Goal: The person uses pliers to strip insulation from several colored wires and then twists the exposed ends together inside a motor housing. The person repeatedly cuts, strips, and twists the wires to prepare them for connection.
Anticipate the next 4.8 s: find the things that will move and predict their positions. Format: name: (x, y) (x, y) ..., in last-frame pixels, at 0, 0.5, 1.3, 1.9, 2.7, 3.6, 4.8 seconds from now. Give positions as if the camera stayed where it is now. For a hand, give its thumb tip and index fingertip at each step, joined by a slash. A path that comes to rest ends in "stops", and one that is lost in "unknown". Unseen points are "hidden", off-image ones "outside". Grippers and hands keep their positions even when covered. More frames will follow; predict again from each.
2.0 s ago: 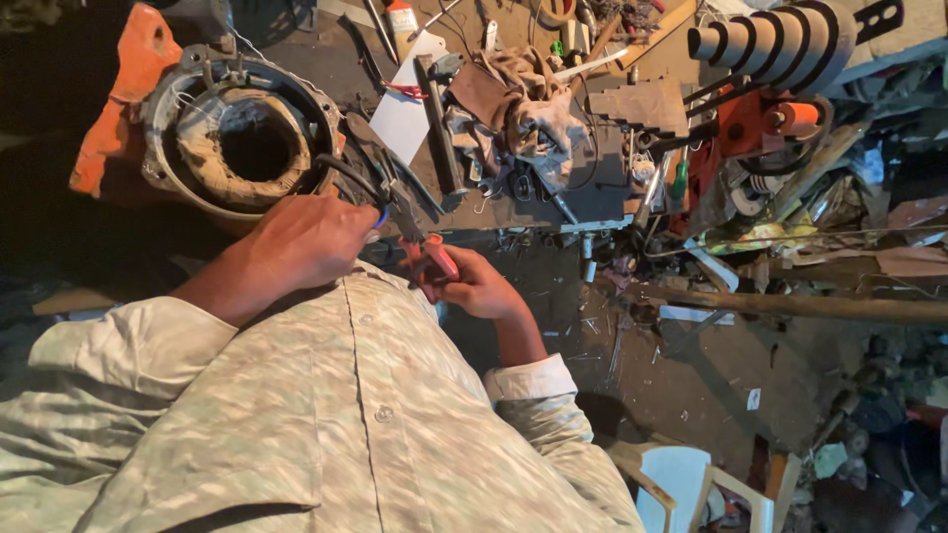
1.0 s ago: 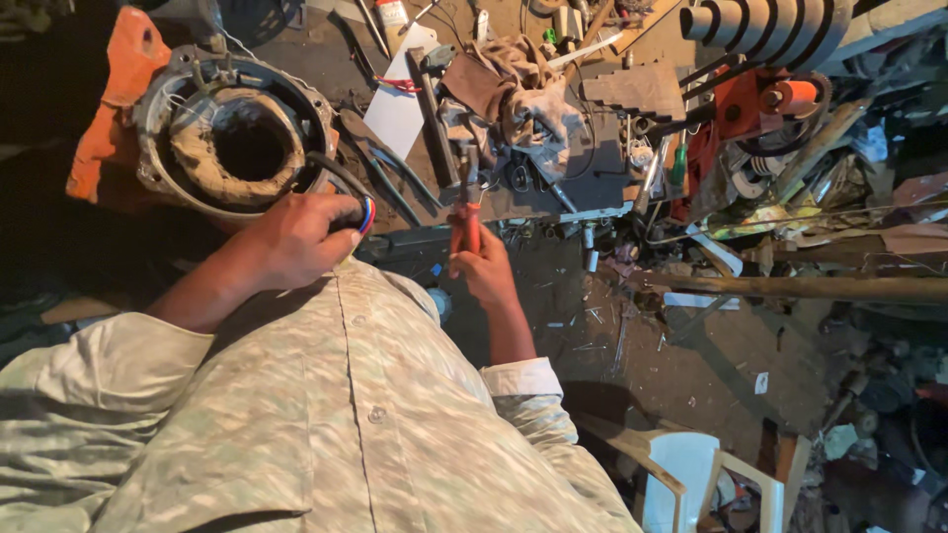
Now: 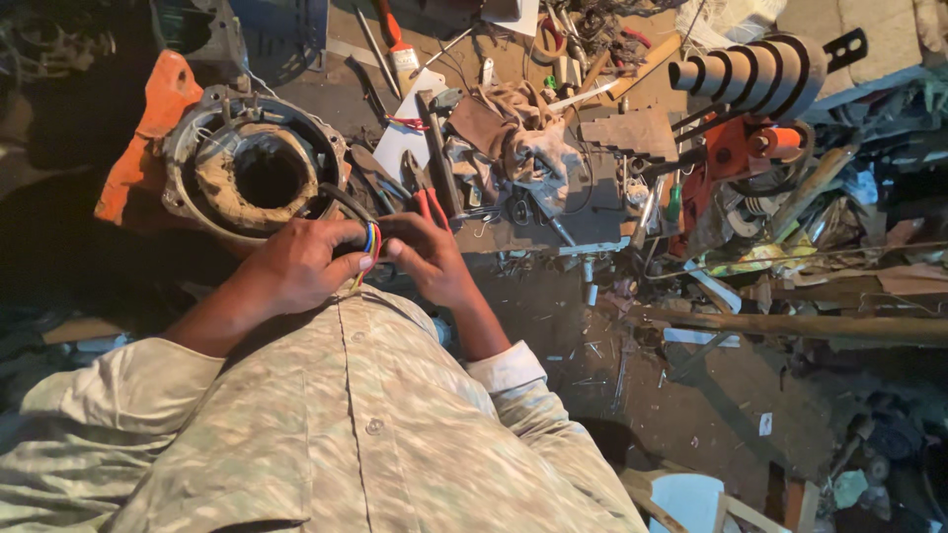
black cable with red, yellow and blue wires: (367, 224) (319, 219) (300, 225) (262, 234) (258, 263) (251, 264) (230, 263)
left hand: (367, 262)/(369, 246) (309, 237)/(313, 220) (269, 242)/(288, 219) (256, 233)/(259, 228) (249, 245)/(252, 242) (244, 246)/(251, 244) (231, 240)/(242, 247)
right hand: (389, 244)/(380, 225) (385, 253)/(381, 233) (329, 240)/(340, 225) (329, 172)/(333, 156) outside outside (504, 12)/outside

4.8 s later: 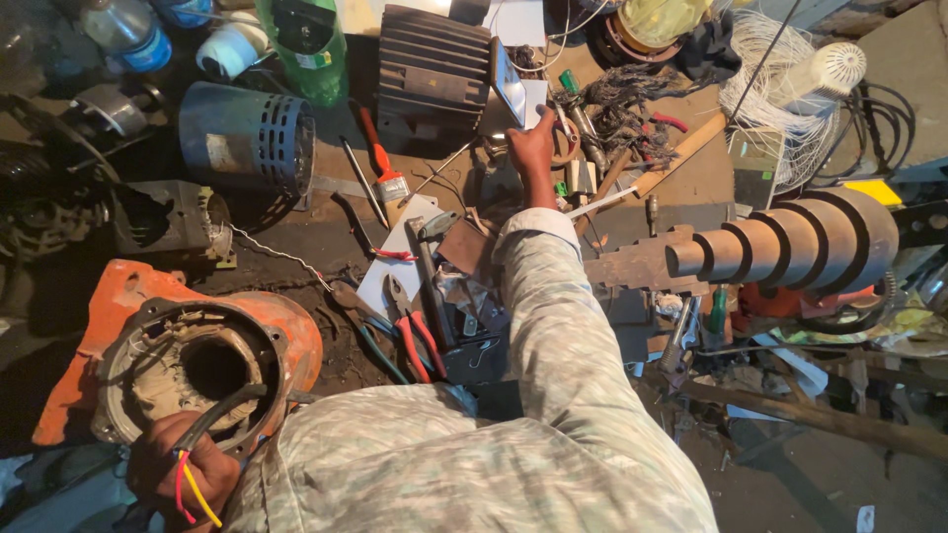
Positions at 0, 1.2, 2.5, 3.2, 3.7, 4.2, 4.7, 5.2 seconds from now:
black cable with red, yellow and blue wires: (185, 446) (185, 445) (175, 449) (182, 445) (209, 434) (238, 414) (229, 434) (262, 382)
left hand: (189, 419)/(201, 423) (186, 419)/(200, 421) (184, 421)/(196, 422) (187, 419)/(204, 424) (218, 408)/(221, 404) (244, 408)/(228, 397) (258, 438)/(231, 407) (237, 423)/(232, 402)
right hand: (507, 120)/(541, 87) (487, 106)/(522, 60) (518, 118)/(548, 77) (516, 120)/(549, 83) (392, 232)/(381, 216) (272, 411)/(233, 403) (232, 469)/(202, 447) (253, 355)/(259, 355)

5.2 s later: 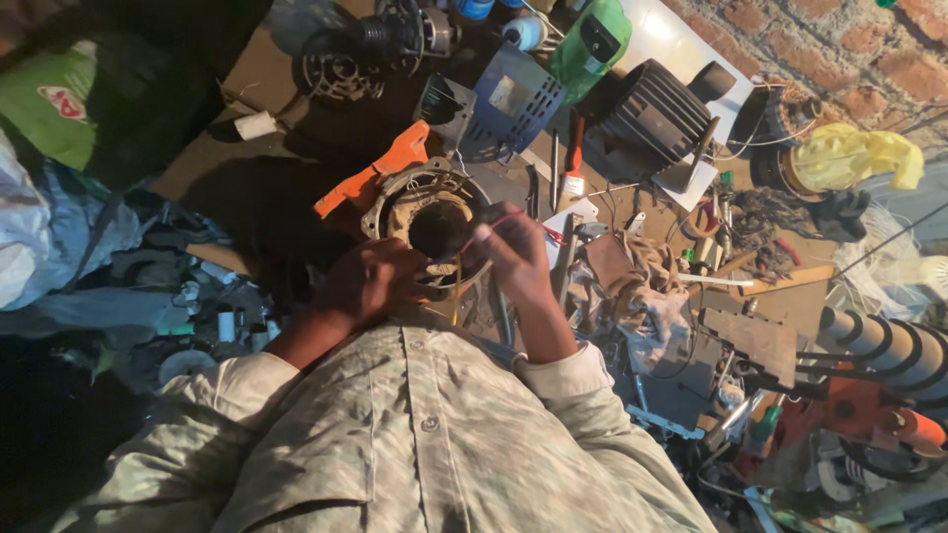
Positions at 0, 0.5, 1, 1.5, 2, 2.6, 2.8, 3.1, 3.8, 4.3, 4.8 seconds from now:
red-handled pliers: (537, 286) (537, 286) (533, 298) (529, 309) (528, 287) (529, 285) (539, 299) (529, 320) (522, 324) (520, 311) (519, 331)
black cable with red, yellow and blue wires: (458, 259) (443, 253) (446, 250) (431, 232) (406, 201) (440, 229) (465, 261) (489, 275) (481, 327) (461, 296) (450, 304)
left hand: (410, 283)/(418, 265) (413, 272)/(413, 252) (453, 257)/(464, 248) (439, 221)/(447, 225) (417, 173)/(422, 181) (467, 205)/(468, 216) (497, 233)/(500, 238) (523, 254)/(520, 259) (522, 287)/(524, 282) (520, 279)/(527, 283) (523, 288)/(513, 287)
right hand: (477, 233)/(478, 236) (478, 238)/(469, 230) (489, 251)/(484, 252) (531, 272)/(534, 274) (509, 325)/(530, 302) (516, 312)/(527, 301) (523, 345)/(520, 313) (519, 383)/(521, 316) (514, 384)/(517, 335) (517, 354)/(528, 304) (516, 391)/(503, 361)

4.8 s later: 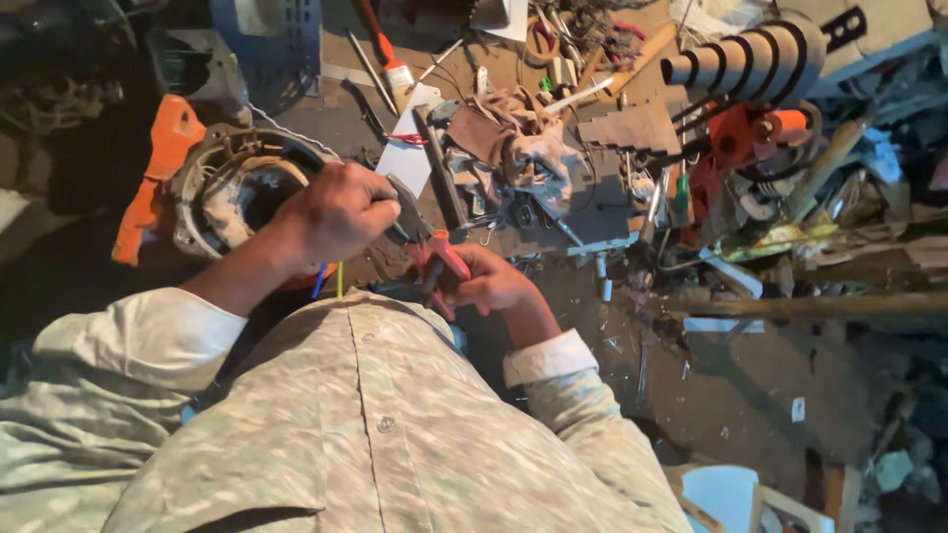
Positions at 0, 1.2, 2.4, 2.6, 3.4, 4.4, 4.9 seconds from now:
red-handled pliers: (430, 249) (448, 212) (445, 225) (440, 232) (414, 229) (415, 239) (425, 243)
black cable with red, yellow and blue wires: (333, 266) (336, 225) (361, 241) (357, 198) (343, 158) (333, 266) (319, 232)
left hand: (392, 208)/(385, 212) (328, 249)/(342, 226) (358, 221)/(357, 227) (355, 164)/(354, 169) (381, 197)/(365, 198) (388, 205)/(369, 203) (358, 214)/(365, 226)
right hand: (454, 302)/(427, 284) (457, 274)/(435, 213) (452, 289)/(427, 227) (446, 293)/(423, 231) (420, 290)/(397, 239) (430, 291)/(404, 266) (458, 287)/(435, 274)

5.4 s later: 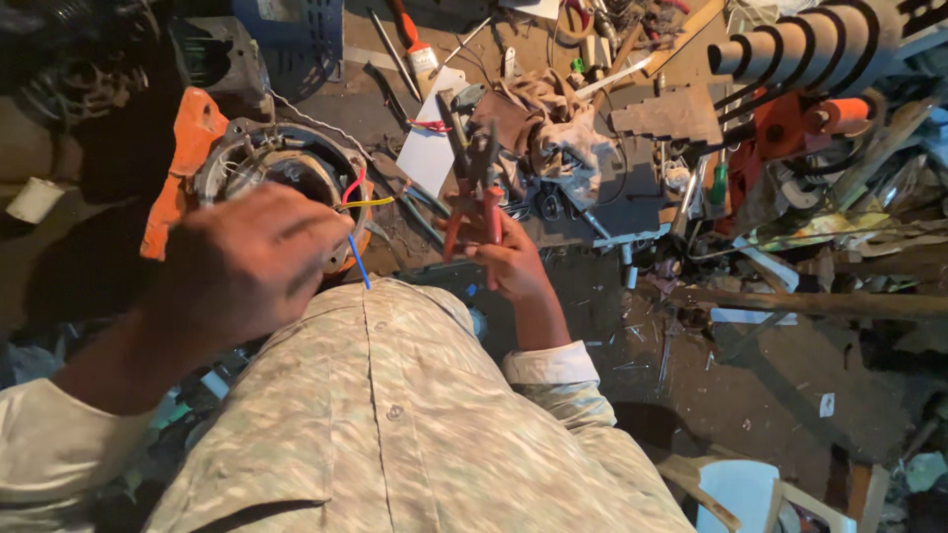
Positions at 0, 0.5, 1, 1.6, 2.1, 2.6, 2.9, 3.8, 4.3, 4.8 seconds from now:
red-handled pliers: (477, 197) (478, 203) (446, 225) (439, 233) (440, 240) (437, 239) (449, 255) (434, 234) (455, 183) (456, 198)
black cable with red, yellow and blue wires: (345, 207) (361, 195) (403, 208) (393, 243) (405, 246) (379, 213) (394, 225) (391, 222) (333, 214) (286, 202)
left hand: (323, 242)/(347, 218) (358, 197)/(364, 192) (395, 204)/(401, 191) (405, 199)/(402, 195) (407, 223)/(415, 212) (408, 210)/(414, 208) (407, 223)/(408, 218) (393, 225)/(381, 222) (316, 174)/(331, 189) (213, 152)/(231, 158)
right hand: (471, 255)/(461, 202) (473, 263)/(463, 204) (460, 283)/(437, 226) (454, 293)/(428, 238) (454, 288)/(429, 249) (450, 264)/(438, 227) (464, 306)/(437, 270) (462, 281)/(428, 256) (467, 235)/(448, 211) (457, 219)/(457, 197)

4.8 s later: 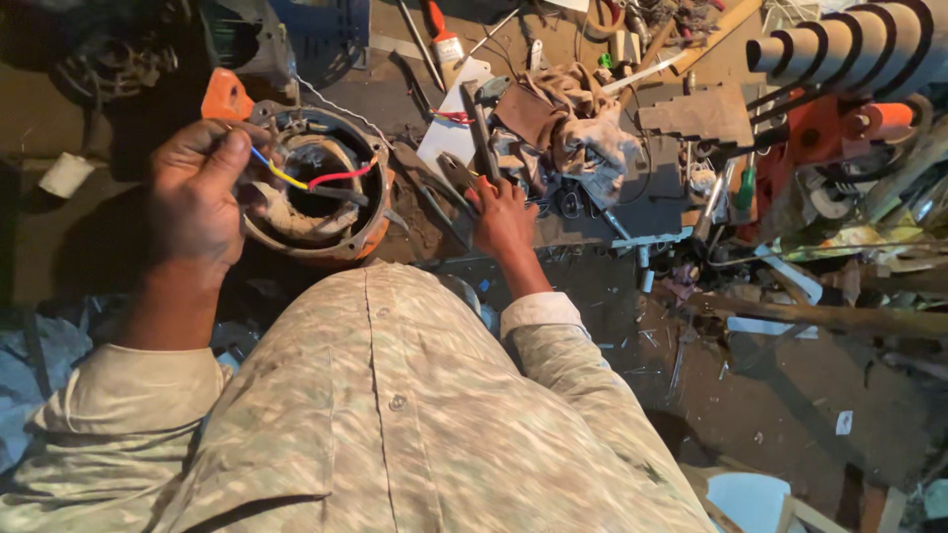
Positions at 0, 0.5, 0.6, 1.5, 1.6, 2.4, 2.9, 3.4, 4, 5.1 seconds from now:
black cable with red, yellow and blue wires: (308, 185) (278, 150) (279, 150) (282, 176) (298, 178) (332, 189) (325, 198) stops
orange motor housing: (314, 184) (314, 184) (314, 184) (314, 184) (314, 184) (317, 182) (311, 174) (307, 169) (304, 171) (290, 163)
left hand: (239, 134)/(256, 140) (213, 87)/(229, 97) (215, 81)/(233, 95) (221, 144)/(238, 141) (237, 151)/(254, 145) (324, 163)/(321, 148) (320, 169)/(319, 152) (325, 172)/(321, 148) (321, 176)/(325, 151) (310, 170)/(307, 148)
right hand: (475, 213)/(476, 191) (404, 223)/(409, 226) (407, 227)/(412, 230) (402, 243)/(395, 220) (401, 243)/(397, 221) (413, 214)/(405, 199) (348, 177)/(339, 146) (354, 184)/(333, 157) (358, 183)/(353, 162) (359, 161)/(363, 139)

